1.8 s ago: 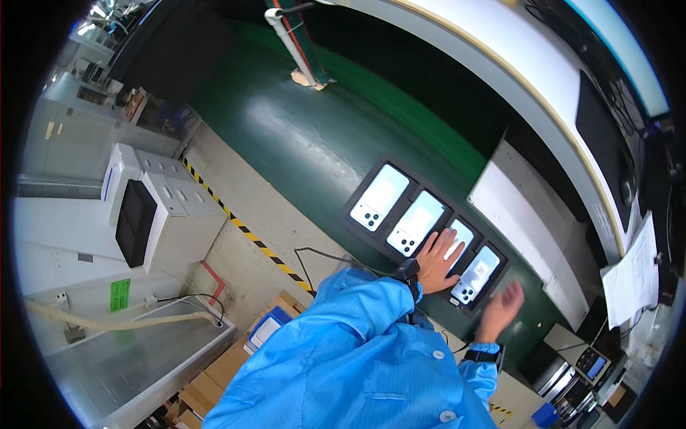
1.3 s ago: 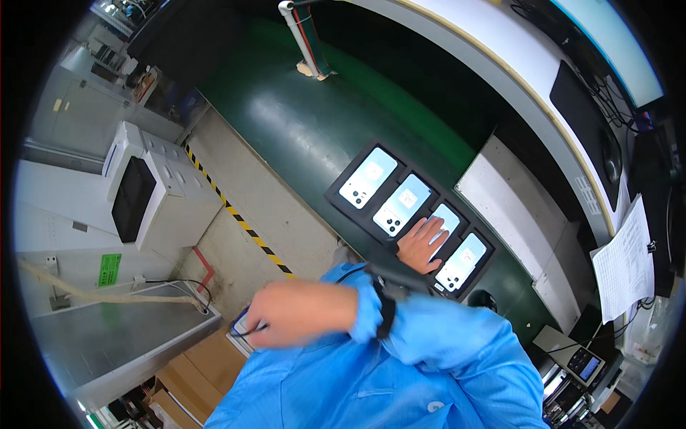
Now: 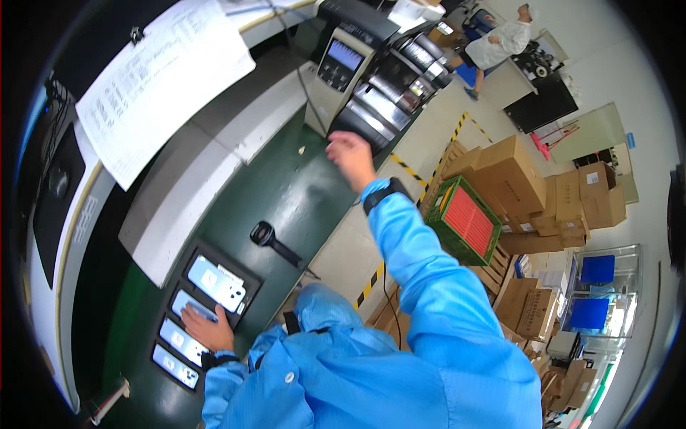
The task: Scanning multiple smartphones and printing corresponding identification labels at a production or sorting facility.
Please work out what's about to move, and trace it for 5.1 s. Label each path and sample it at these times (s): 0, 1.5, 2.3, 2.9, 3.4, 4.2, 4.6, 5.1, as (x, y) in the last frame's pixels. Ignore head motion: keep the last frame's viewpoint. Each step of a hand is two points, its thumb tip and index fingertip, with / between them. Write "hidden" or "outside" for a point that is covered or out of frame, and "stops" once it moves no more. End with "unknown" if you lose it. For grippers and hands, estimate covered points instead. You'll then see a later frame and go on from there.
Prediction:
black handheld barcode scanner: (270, 239) (270, 239) (273, 222) (190, 336) (201, 326) (268, 214) (267, 216) (266, 219)
white printed label: hidden (350, 139) (212, 310) stops
left hand: (216, 307)/(186, 305) (213, 330)/(194, 325) (210, 345)/(187, 347) (210, 349)/(183, 349) (217, 337)/(183, 335) (211, 338)/(183, 339) (207, 333)/(180, 332) (211, 339)/(188, 338)
right hand: (332, 143)/(330, 137) (341, 142)/(338, 149) (274, 232)/(277, 230) (203, 351)/(205, 347) (213, 343)/(213, 327) (280, 220)/(282, 210) unknown

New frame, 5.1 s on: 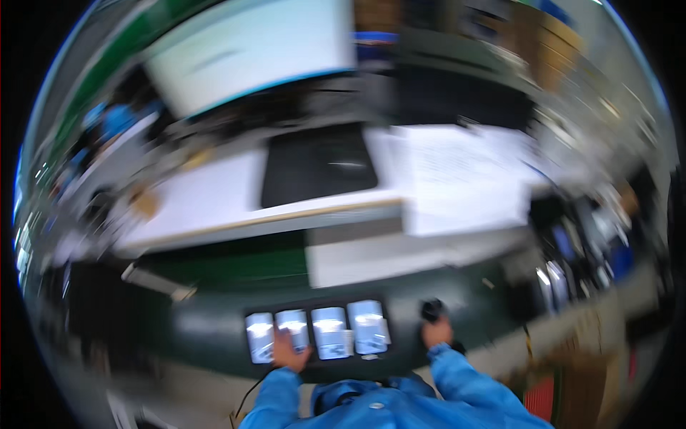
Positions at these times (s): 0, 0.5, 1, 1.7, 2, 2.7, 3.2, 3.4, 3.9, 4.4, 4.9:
black handheld barcode scanner: (433, 312) (436, 315) (436, 315) (436, 315) (436, 315) (436, 315) (436, 315) (436, 315) (438, 311) (267, 339) (273, 347)
white printed label: hidden hidden (557, 277) (557, 276) (569, 277) (566, 281) (372, 324) (302, 343) (321, 341) stops
left hand: (309, 349)/(290, 331) (295, 345)/(280, 323) (297, 346)/(283, 324) unknown
right hand: (428, 323)/(437, 318) (551, 290)/(546, 287) (561, 285)/(558, 283) (562, 283)/(565, 285) (567, 283)/(566, 286) (560, 264)/(556, 263) (373, 335)/(370, 341) (303, 358)/(309, 364) (437, 319)/(448, 313) (272, 356)/(276, 355) (276, 360)/(282, 360)

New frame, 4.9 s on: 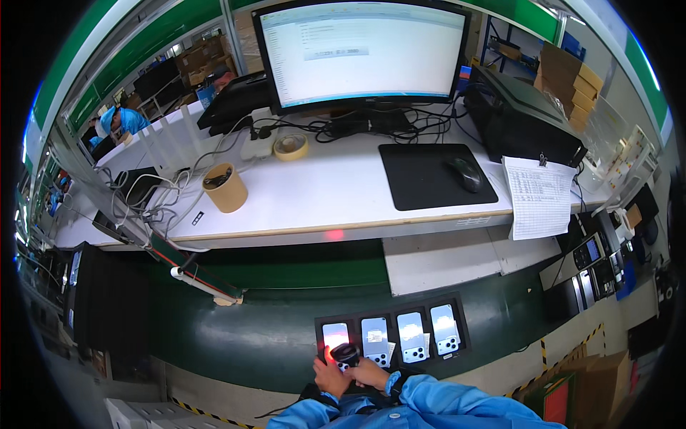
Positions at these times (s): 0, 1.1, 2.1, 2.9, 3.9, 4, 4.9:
black handheld barcode scanner: (346, 355) (395, 357) (489, 315) (496, 315) stops
white printed label: hidden hidden hidden hidden (585, 283) (585, 283) (413, 332)
left hand: (354, 370)/(326, 349) (357, 367)/(331, 355) (348, 361)/(326, 353) (333, 361)/(313, 355) (339, 360)/(318, 352) (340, 361)/(320, 350) (344, 360)/(328, 350)
right hand: (346, 369)/(349, 368) (401, 371)/(397, 361) (483, 325)/(489, 322) (524, 301)/(536, 295) (579, 283)/(577, 281) (579, 282)/(576, 280) (415, 346)/(415, 350)

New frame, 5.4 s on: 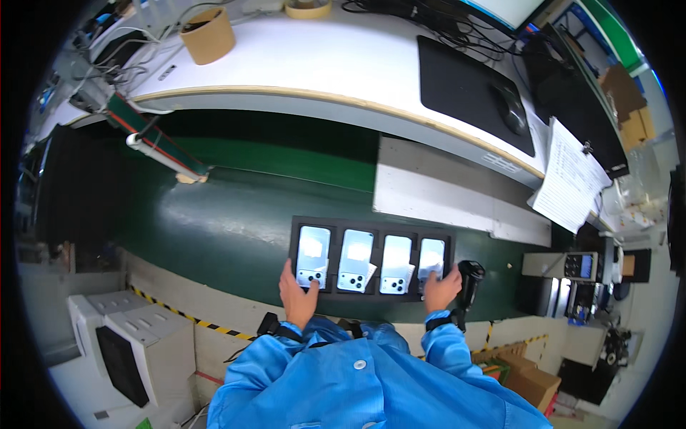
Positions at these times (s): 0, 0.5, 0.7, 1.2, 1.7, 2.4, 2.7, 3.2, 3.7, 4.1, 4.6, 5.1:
black handheld barcode scanner: (469, 279) (469, 279) (469, 279) (476, 272) (441, 266) (473, 267) (474, 266) (470, 274) stops
black foam phone tray: (376, 261) (390, 239) (430, 201) (445, 182) stops
light blue smartphone: (312, 256) (322, 224) (371, 189) (399, 170) stops
light blue smartphone: (355, 261) (366, 234) (410, 197) (432, 174) stops
light blue smartphone: (396, 264) (408, 247) (446, 206) (462, 183) stops
white printed label: (409, 275) (423, 263) (455, 217) (464, 189) hidden hidden hidden hidden hidden hidden hidden hidden
white printed label: (371, 272) (380, 250) (423, 209) (441, 183) hidden hidden hidden hidden hidden hidden hidden hidden
white printed label: (326, 266) (333, 238) (382, 198) hidden hidden hidden hidden hidden hidden hidden hidden hidden
left hand: (314, 283)/(288, 262) (306, 233)/(295, 223) (356, 193)/(345, 184) (388, 263)/(386, 248) (396, 288)/(398, 274) (426, 270)/(422, 238) (426, 273)/(423, 239) (416, 278)/(413, 245) (408, 276)/(404, 242) (422, 281)/(418, 246) unknown
right hand: (435, 272)/(453, 266) (466, 278)/(471, 274) (491, 230)/(491, 227) (462, 267)/(468, 266) (422, 269)/(433, 257) (460, 257)/(471, 257) (460, 258)/(470, 257) (518, 278)/(518, 277) (550, 298)/(546, 295) (559, 305)/(556, 301) (557, 282)/(555, 277) (555, 279)/(553, 278)

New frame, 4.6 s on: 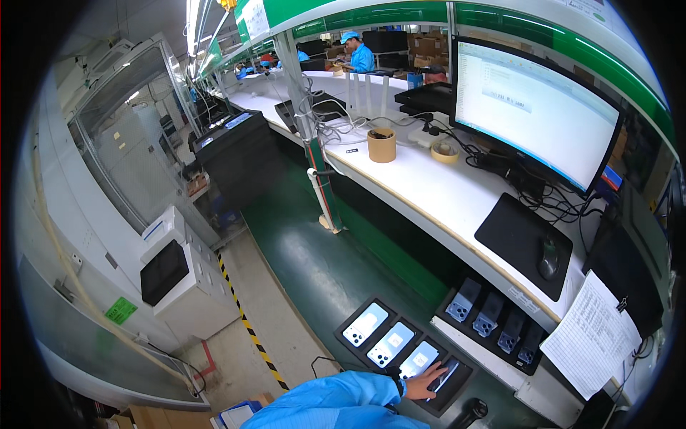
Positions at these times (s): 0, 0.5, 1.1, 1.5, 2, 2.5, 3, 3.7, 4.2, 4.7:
black handheld barcode scanner: (472, 412) (472, 412) (472, 412) (472, 412) (479, 409) (429, 382) (416, 376) (467, 423) stops
white printed label: hidden hidden hidden (465, 401) (448, 394) (448, 394) (448, 394) (448, 394) (440, 391) (445, 395)
right hand: outside outside outside (453, 413)/(449, 414) (475, 418)/(493, 422) (414, 392)/(421, 392) (397, 382)/(399, 382) outside (426, 400)/(447, 391) outside

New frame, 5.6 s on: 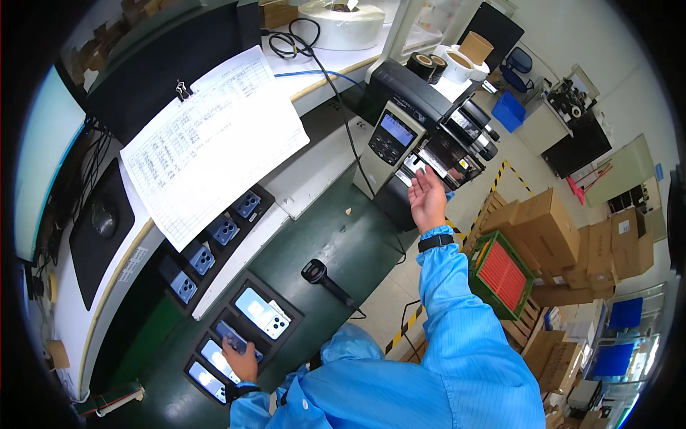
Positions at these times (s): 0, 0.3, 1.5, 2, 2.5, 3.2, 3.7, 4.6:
black handheld barcode scanner: (322, 278) (322, 278) (322, 278) (322, 278) (322, 278) (229, 369) (304, 280) (320, 280)
white printed label: hidden hidden (437, 162) (361, 224) (256, 338) stops
left hand: (248, 346)/(223, 338) (258, 346)/(245, 341) (265, 343)/(247, 340) (255, 349)/(239, 346) (263, 340)/(239, 342) (251, 397)/(238, 394) (248, 367)/(223, 364) (229, 371)/(217, 370)
right hand: (426, 173)/(423, 166) (426, 178)/(421, 169) (423, 153)/(413, 155) (359, 233)/(357, 241) (288, 322)/(290, 310) (238, 376)/(231, 352) (303, 292)/(313, 269) (419, 197)/(418, 190)

